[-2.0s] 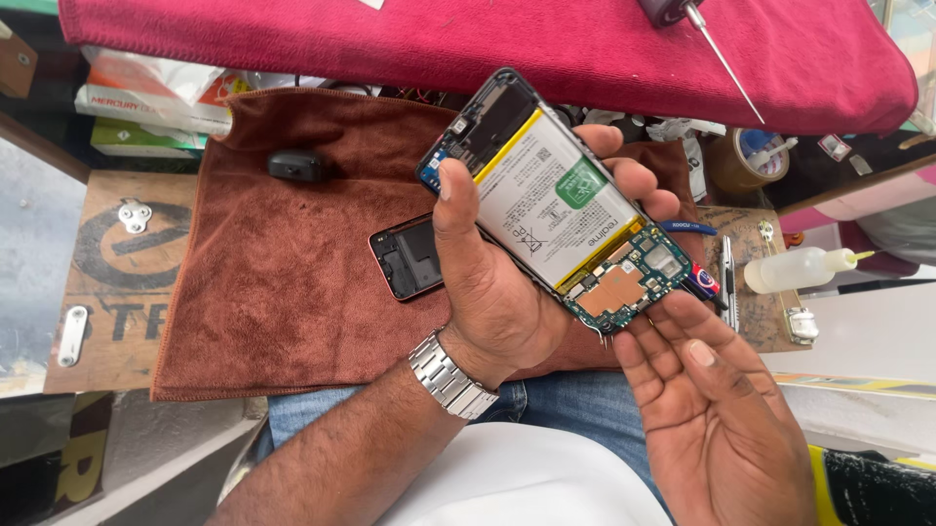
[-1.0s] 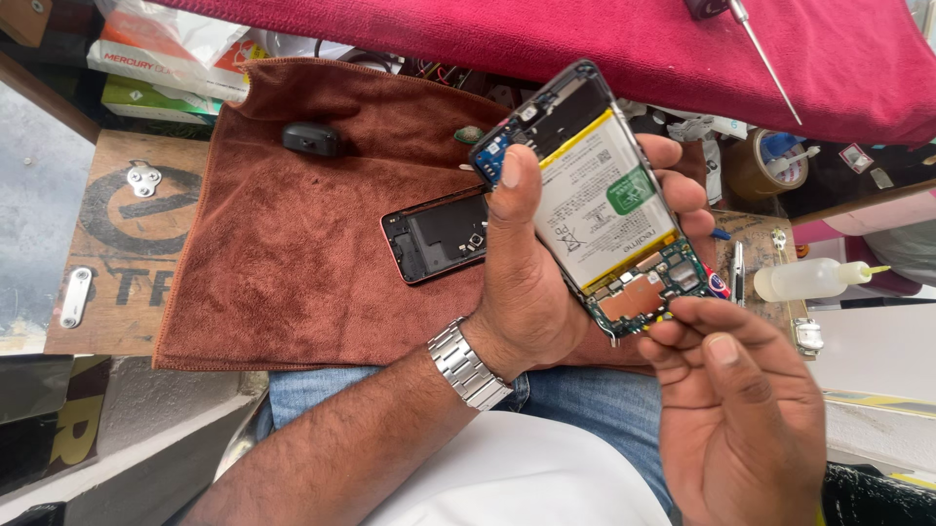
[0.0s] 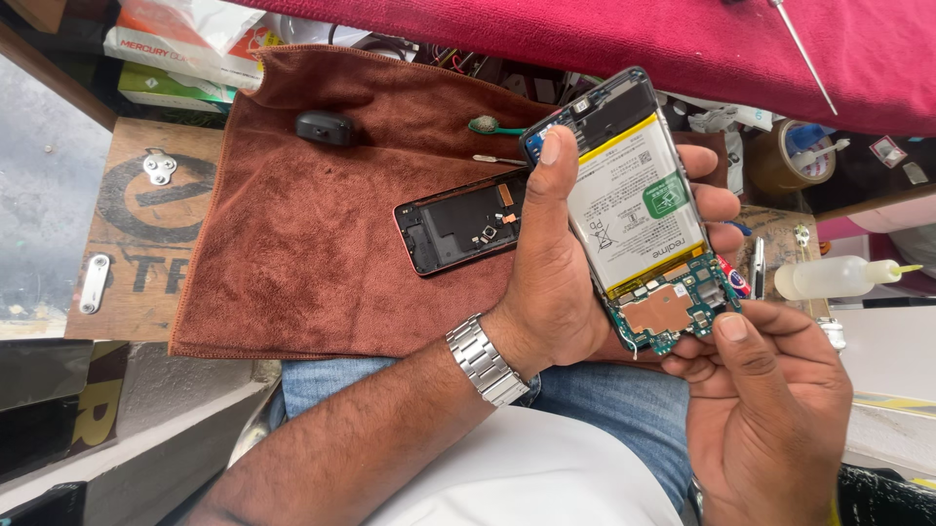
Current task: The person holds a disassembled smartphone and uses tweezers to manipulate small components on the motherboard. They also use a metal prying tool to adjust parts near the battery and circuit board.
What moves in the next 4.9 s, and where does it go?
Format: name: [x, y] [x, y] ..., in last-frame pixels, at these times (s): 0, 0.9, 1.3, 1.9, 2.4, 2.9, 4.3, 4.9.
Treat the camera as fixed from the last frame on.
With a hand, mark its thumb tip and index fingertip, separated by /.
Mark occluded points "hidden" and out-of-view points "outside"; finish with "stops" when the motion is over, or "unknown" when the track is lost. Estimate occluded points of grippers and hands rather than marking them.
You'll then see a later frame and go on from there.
opened smartphone chassis with white battery: [629, 209] [630, 218] [667, 255] [713, 283] [691, 227] [683, 201] [698, 214] [731, 221]
green motherboard with copper shield: [668, 305] [704, 445] [685, 457] [661, 473] [644, 484] [662, 448] [724, 325] [730, 331]
left hand: [538, 151]/[682, 187] [547, 144]/[675, 158] [615, 173]/[708, 210] [692, 355]/[741, 255] [669, 282]/[707, 181] [727, 263]/[707, 165] [693, 268]/[693, 150] [716, 282]/[723, 162]
right hand: [737, 319]/[731, 312] [716, 368]/[690, 331] [638, 362]/[662, 324] [691, 344]/[697, 325] [700, 403]/[645, 426] [697, 436]/[682, 375] [788, 343]/[793, 332] [791, 337]/[792, 337]

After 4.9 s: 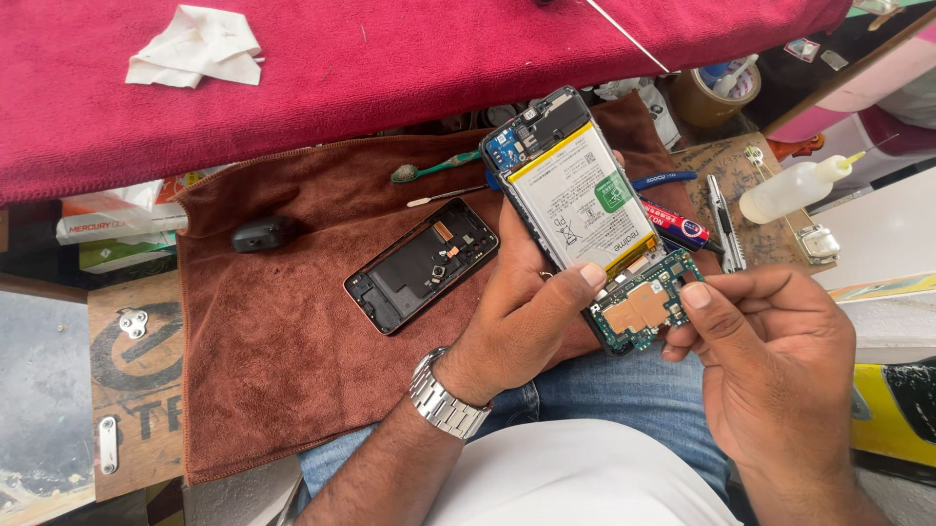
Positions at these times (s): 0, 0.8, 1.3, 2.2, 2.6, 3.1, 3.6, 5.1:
opened smartphone chassis with white battery: [585, 212] [585, 212] [588, 215] [588, 218] [586, 212] [613, 336] [636, 380] [630, 387]
green motherboard with copper shield: [648, 304] [648, 305] [652, 308] [644, 313] [663, 299] [726, 312] [688, 331] [691, 350]
left hand: [589, 276]/[562, 157] [589, 277]/[563, 154] [589, 281]/[566, 160] [588, 281]/[559, 166] [610, 284]/[567, 172] [538, 219]/[615, 237] [629, 346]/[673, 319] [652, 374]/[668, 331]
right hand: [703, 292]/[707, 291] [704, 292]/[709, 299] [711, 301]/[712, 306] [689, 305]/[707, 299] [699, 293]/[689, 275] [711, 350]/[708, 275] [712, 320]/[688, 307] [708, 351]/[705, 334]

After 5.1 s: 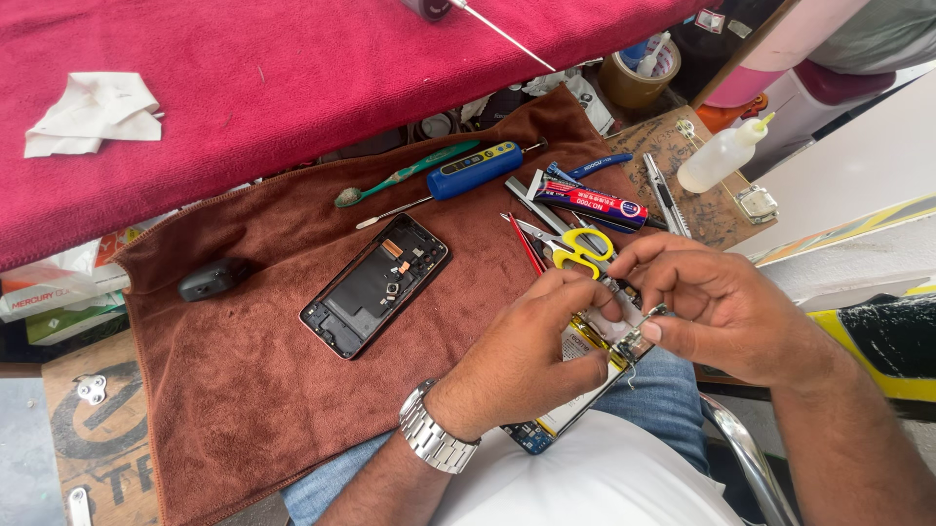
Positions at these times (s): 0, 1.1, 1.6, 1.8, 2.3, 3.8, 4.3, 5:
green motherboard with copper shield: [639, 333] [619, 324] [614, 341] [615, 339] [614, 340] [609, 331] [615, 327] [618, 337]
left hand: [604, 364]/[613, 319] [613, 363]/[572, 302] [606, 370]/[566, 302] [599, 354]/[563, 302] [578, 324]/[568, 297] [585, 346]/[576, 298] [590, 343]/[576, 317] [585, 360]/[582, 350]
right hand: [654, 332]/[651, 316] [626, 302]/[609, 283] [610, 319]/[605, 306] [610, 311]/[598, 301] [610, 309]/[605, 303] [605, 352]/[586, 296] [621, 344]/[607, 289] [613, 355]/[610, 303]

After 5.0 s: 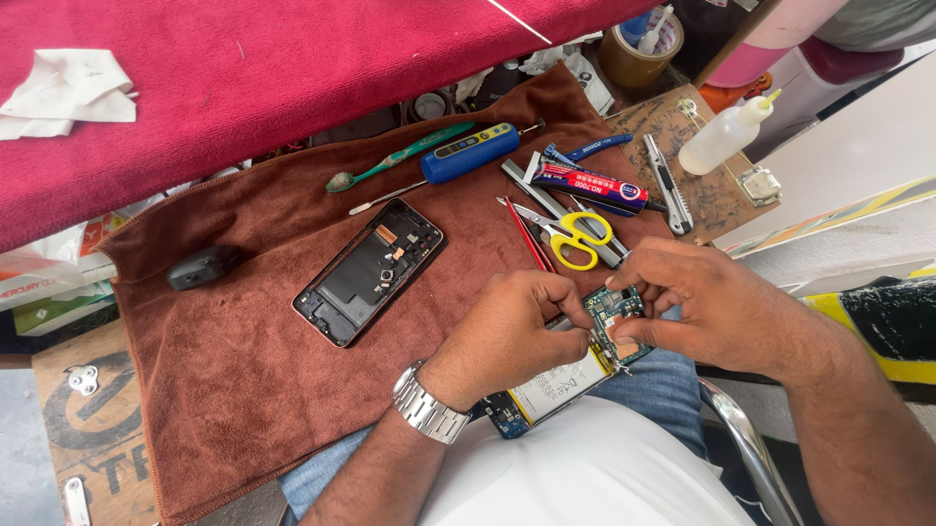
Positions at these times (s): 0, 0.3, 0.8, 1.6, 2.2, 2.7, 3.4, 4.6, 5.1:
opened smartphone chassis with white battery: [567, 371] [565, 370] [561, 370] [575, 271] [585, 269] [593, 283] [610, 294] [584, 280] [594, 289]
green motherboard with copper shield: [619, 323] [616, 323] [612, 328] [573, 197] [577, 195] [589, 213] [620, 245] [589, 225] [598, 226]
left hand: [585, 346]/[581, 337] [582, 344]/[579, 337] [580, 347]/[575, 336] [554, 250]/[496, 154] [510, 230]/[517, 161] [526, 245]/[525, 179] [563, 270]/[563, 218] [538, 248]/[561, 215] [550, 242]/[577, 202]
right hand: [613, 342]/[611, 289] [613, 345]/[595, 287] [605, 348]/[587, 293] [613, 272]/[613, 156] [586, 285]/[624, 137] [599, 307]/[637, 155] [616, 248]/[641, 200] [610, 254]/[609, 176] [606, 224]/[607, 193]

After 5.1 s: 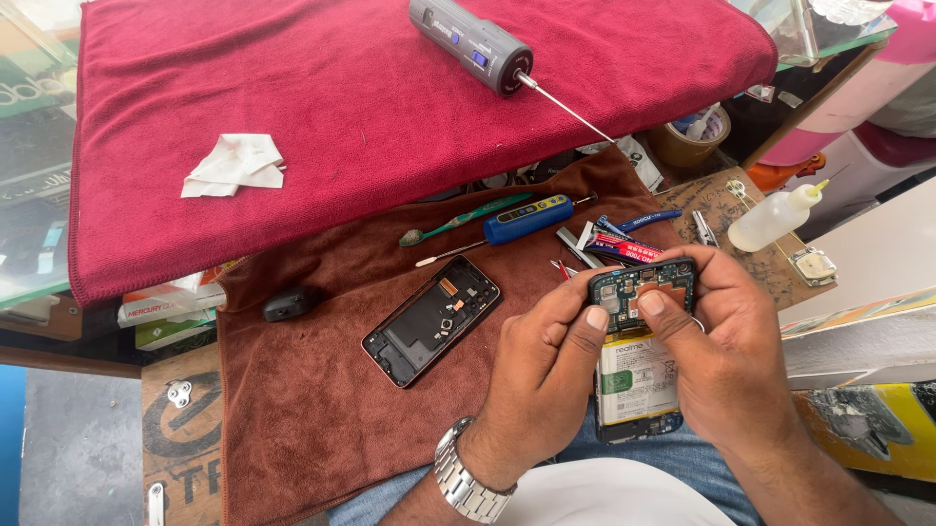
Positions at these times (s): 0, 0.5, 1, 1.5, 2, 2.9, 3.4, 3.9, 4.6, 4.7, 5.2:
opened smartphone chassis with white battery: [638, 351] [596, 379] [590, 266] [363, 219] [201, 268] [303, 190] [461, 201] [474, 200] [480, 218] [485, 224] [481, 233]
green motherboard with copper shield: [643, 295] [616, 323] [604, 346] [413, 288] [255, 270] [370, 273] [498, 295] [504, 293] [513, 305] [517, 308] [500, 309]
left hand: [602, 307]/[626, 274] [589, 347]/[622, 303] [453, 274]/[559, 246] [411, 290]/[344, 220] [231, 262]/[184, 254] [357, 266]/[308, 191] [498, 293]/[446, 193] [505, 291]/[447, 197] [516, 290]/[472, 203] [515, 295]/[479, 208] [498, 288]/[480, 225]
right hand: [650, 294]/[651, 266] [625, 325]/[617, 300] [617, 358]/[602, 295] [559, 307]/[556, 281] [472, 334]/[472, 324] [449, 296]/[447, 297] [562, 272]/[550, 262] [553, 274]/[550, 267] [573, 271]/[564, 267] [582, 271]/[567, 272] [697, 272]/[696, 283]

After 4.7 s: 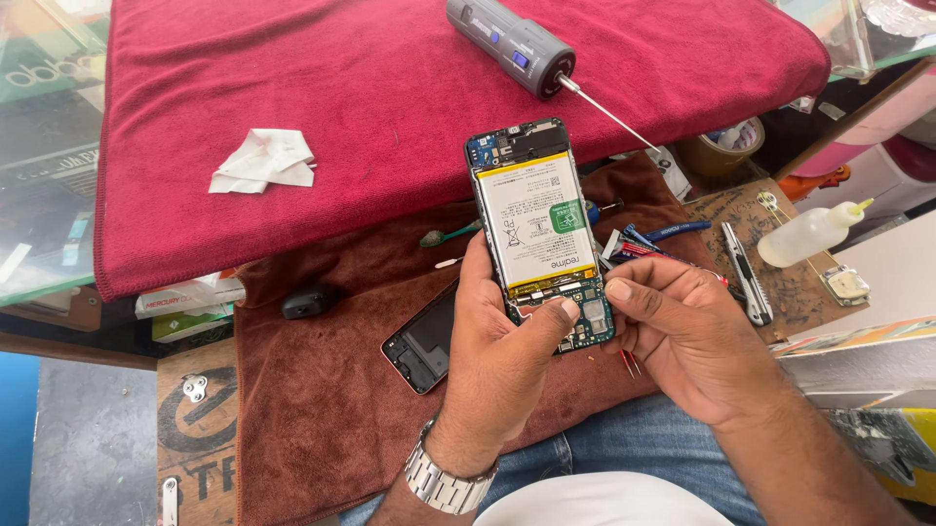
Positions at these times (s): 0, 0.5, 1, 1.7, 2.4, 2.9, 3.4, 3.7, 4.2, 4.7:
opened smartphone chassis with white battery: [538, 231] [533, 240] [547, 251] [548, 256] [537, 293] [536, 295] [540, 296] [554, 305] [550, 304] [542, 309]
green motherboard with copper shield: [567, 319] [548, 319] [568, 339] [575, 344] [561, 376] [558, 378] [563, 379] [576, 392] [571, 393] [564, 398]
gray pen-style precision screwdriver: [613, 299] [613, 299] [648, 296] [687, 365] [842, 303] [771, 338] [750, 346] [793, 329] [743, 294] [704, 361]
left hand: [568, 305]/[530, 215] [551, 297]/[529, 231] [577, 322]/[537, 237] [576, 338]/[555, 216] [448, 268]/[568, 242] [455, 269]/[568, 244] [469, 271]/[573, 248] [493, 283]/[579, 282] [509, 303]/[581, 280] [503, 304]/[576, 287]
right hand: [628, 283]/[610, 282] [739, 289]/[736, 300] [664, 343]/[679, 312] [720, 391]/[671, 370] [823, 323]/[763, 281] [763, 362]/[706, 278] [773, 338]/[713, 306] [852, 311]/[800, 285] [803, 266]/[745, 257] [812, 364]/[737, 306]

